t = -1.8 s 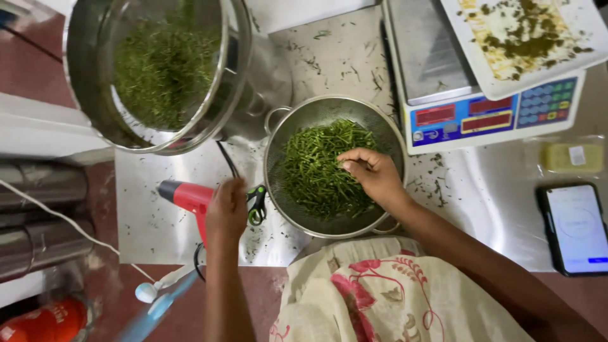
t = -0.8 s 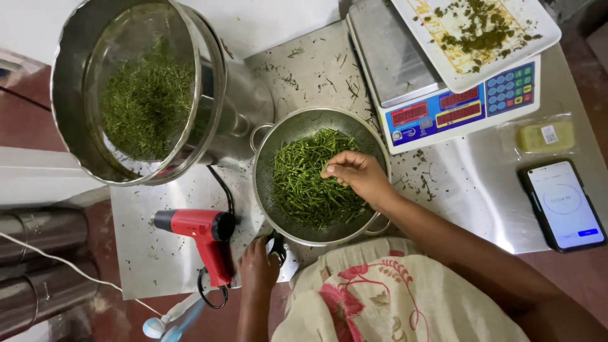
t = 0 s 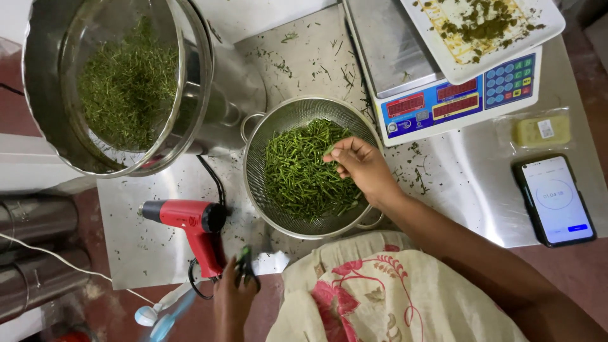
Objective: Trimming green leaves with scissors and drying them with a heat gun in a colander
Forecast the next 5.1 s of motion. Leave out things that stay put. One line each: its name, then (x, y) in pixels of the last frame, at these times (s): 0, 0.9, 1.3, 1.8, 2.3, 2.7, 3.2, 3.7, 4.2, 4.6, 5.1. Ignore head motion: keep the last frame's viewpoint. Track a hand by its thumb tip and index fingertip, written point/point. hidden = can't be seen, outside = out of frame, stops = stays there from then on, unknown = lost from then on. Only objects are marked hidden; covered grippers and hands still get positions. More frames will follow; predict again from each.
black and green scissors: (244, 266) (315, 191) (310, 193) (312, 195) (314, 194) (314, 194) (314, 195) (280, 189) (289, 183) (278, 204) (273, 194)
pile of cut green leaves and stems: (310, 168) (310, 168) (310, 168) (310, 168) (310, 168) (310, 168) (310, 168) (310, 168) (302, 172) (294, 185) (294, 185)
left hand: (249, 281)/(233, 256) (316, 227)/(302, 175) (313, 229)/(299, 176) (314, 230)/(302, 180) (317, 227)/(309, 180) (317, 223)/(312, 180) (321, 225)/(322, 198) (293, 212)/(285, 179) (284, 204)/(283, 172) (277, 226)/(277, 198) (285, 213)/(286, 196)
right hand: (334, 153)/(334, 155) (330, 168)/(328, 167) (324, 170)/(322, 170) (324, 170)/(322, 174) (330, 168)/(331, 173) (326, 168)/(328, 172) (324, 170)/(324, 170) (324, 168)/(320, 159) (322, 211)/(325, 187) (317, 203)/(316, 200) (295, 209)/(292, 206)

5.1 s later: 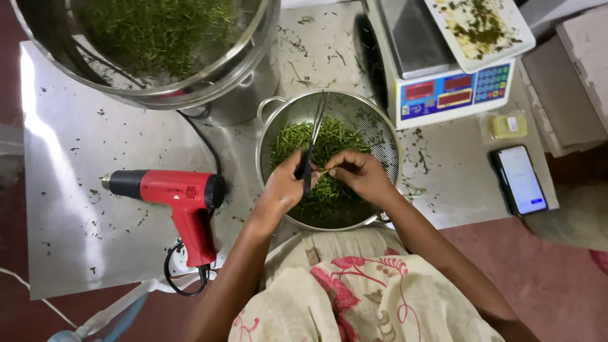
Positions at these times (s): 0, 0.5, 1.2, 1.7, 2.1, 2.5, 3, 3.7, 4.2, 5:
black and green scissors: (311, 154) (312, 152) (329, 159) (328, 163) (327, 161) (327, 162) (328, 161) stops
left hand: (320, 175)/(318, 160) (321, 174)/(319, 150) (328, 186)/(321, 149) (326, 190)/(319, 151) (324, 193)/(320, 151) (325, 195)/(321, 151) (324, 195)/(322, 151) (322, 190)/(319, 146) stops
right hand: (331, 172)/(329, 168) (325, 169)/(326, 160) (343, 145)/(347, 143) (351, 141)/(357, 140) (342, 148)/(347, 144) (341, 149)/(347, 145) (341, 150)/(347, 146) (338, 146)/(343, 141) (340, 144)/(344, 142) (339, 142)/(346, 149)

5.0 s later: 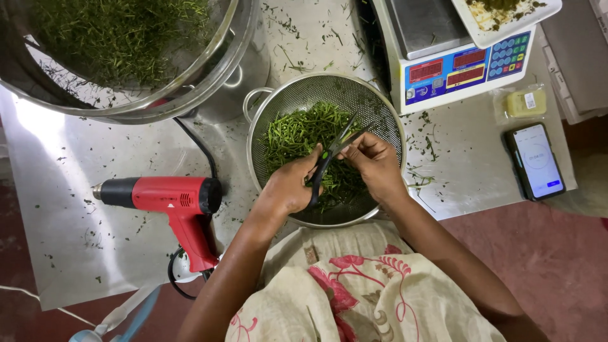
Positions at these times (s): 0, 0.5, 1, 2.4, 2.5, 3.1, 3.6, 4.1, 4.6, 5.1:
black and green scissors: (328, 157) (324, 158) (325, 160) (278, 162) (279, 160) (282, 157) stops
left hand: (321, 191)/(319, 146) (316, 188)/(319, 147) (318, 187)/(324, 155) (288, 189)/(286, 156) (291, 187)/(290, 158) (294, 183)/(293, 157) stops
right hand: (337, 143)/(344, 151) (337, 145)/(345, 151) (341, 144)/(346, 148) (357, 138)/(350, 128) (354, 149)/(348, 144) (318, 177)/(314, 176) (312, 182)/(312, 176) (341, 155)/(346, 147) (339, 188)/(337, 183) (335, 181)/(333, 178)

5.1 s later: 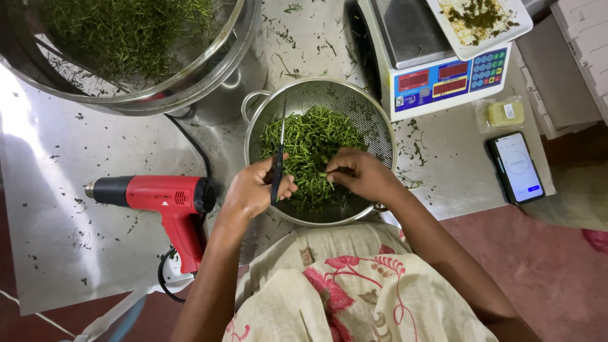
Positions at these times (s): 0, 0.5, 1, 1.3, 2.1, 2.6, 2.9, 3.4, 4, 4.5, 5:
right hand: (329, 178)/(327, 175) (335, 208)/(332, 187) (328, 186)/(321, 167) (350, 142)/(346, 127) (359, 173)/(352, 178) (354, 174)/(351, 173) (341, 191)/(337, 185) (352, 151)/(347, 147) (337, 193)/(332, 185) (331, 171)/(329, 166) (332, 214)/(320, 187)

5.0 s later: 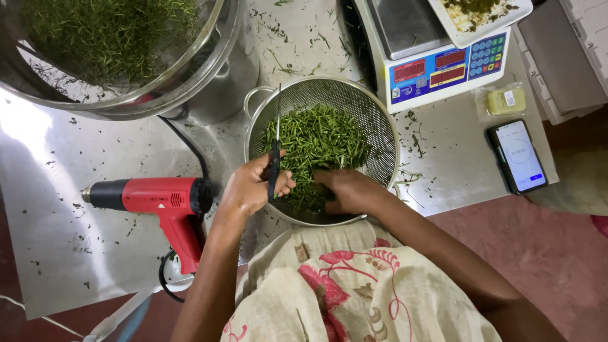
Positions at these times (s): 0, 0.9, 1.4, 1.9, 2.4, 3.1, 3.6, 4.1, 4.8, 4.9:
right hand: (329, 211)/(316, 183) (340, 197)/(332, 178) (322, 192)/(319, 183) (327, 157)/(321, 136) (325, 176)/(324, 170) (330, 158)/(335, 125) (339, 162)/(322, 153) (341, 166)/(340, 139) (333, 157)/(332, 148) (323, 165)/(314, 151)

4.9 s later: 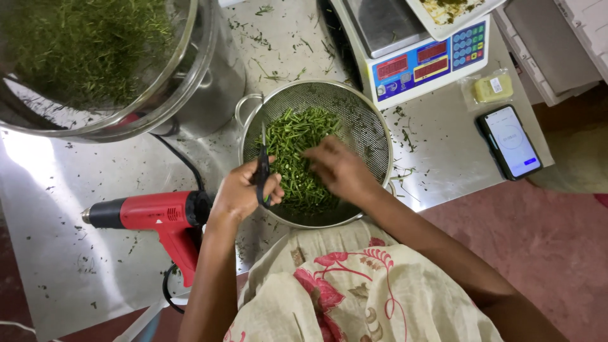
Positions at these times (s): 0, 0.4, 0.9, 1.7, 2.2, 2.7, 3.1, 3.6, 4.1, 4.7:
right hand: (311, 168)/(301, 155) (301, 202)/(298, 197) (314, 162)/(310, 159) (315, 202)/(312, 193) (331, 138)/(331, 136) (303, 195)/(296, 180) (333, 162)/(323, 137) (324, 151)/(317, 143) (337, 156)/(329, 142) (332, 158)/(330, 153)

